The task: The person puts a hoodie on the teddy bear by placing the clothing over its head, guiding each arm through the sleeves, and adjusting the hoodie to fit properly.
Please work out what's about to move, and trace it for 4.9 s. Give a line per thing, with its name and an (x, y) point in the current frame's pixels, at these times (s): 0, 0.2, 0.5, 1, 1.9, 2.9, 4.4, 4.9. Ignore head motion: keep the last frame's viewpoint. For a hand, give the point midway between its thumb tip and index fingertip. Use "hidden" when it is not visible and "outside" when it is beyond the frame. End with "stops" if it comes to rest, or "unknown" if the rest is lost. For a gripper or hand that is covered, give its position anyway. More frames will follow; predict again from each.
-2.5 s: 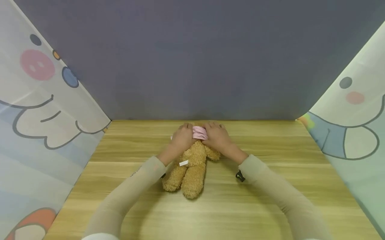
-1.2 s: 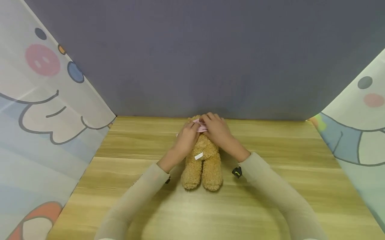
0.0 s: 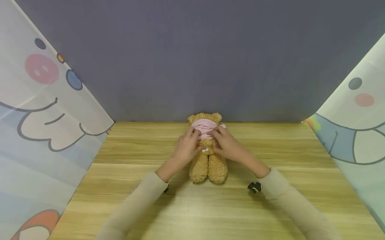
tan plush teddy bear: hidden (208, 144) (208, 143) (207, 143) (208, 144) (202, 142) (212, 149) (212, 152)
small pink hoodie: hidden (205, 127) (206, 127) (206, 128) (206, 129) (202, 127) (210, 127) (207, 135)

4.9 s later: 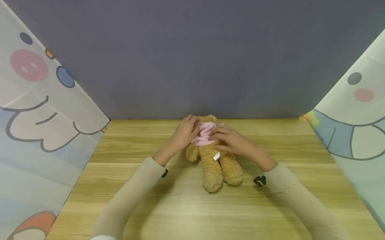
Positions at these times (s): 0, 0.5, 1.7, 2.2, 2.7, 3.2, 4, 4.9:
left hand: (201, 126) (201, 128) (197, 127) (199, 124) (199, 127) (197, 127) (200, 126) (210, 124)
right hand: (211, 145) (209, 157) (202, 146) (204, 160) (215, 133) (221, 143) (210, 153) (205, 147)

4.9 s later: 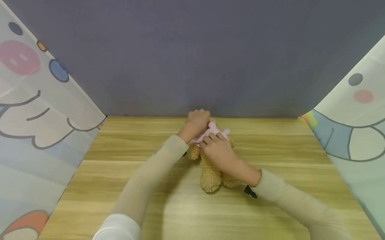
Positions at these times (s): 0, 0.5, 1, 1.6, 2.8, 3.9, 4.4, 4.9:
tan plush teddy bear: (210, 149) (210, 149) (212, 150) (210, 149) (215, 146) (211, 142) (212, 142) (209, 138)
left hand: (209, 123) (209, 124) (205, 120) (202, 121) (185, 127) (205, 135) (205, 139) (203, 135)
right hand: (203, 147) (207, 154) (219, 157) (207, 154) (214, 147) (219, 135) (222, 137) (218, 141)

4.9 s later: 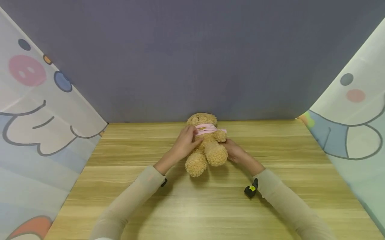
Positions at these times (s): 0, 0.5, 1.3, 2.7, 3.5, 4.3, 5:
small pink hoodie: (206, 129) (206, 129) (208, 136) (208, 137) (203, 132) (205, 132) hidden
left hand: (200, 138) (202, 137) (205, 149) (194, 141) (194, 139) (197, 138) unknown
right hand: (215, 143) (223, 134) (213, 148) (215, 147) (201, 141) (204, 141) unknown

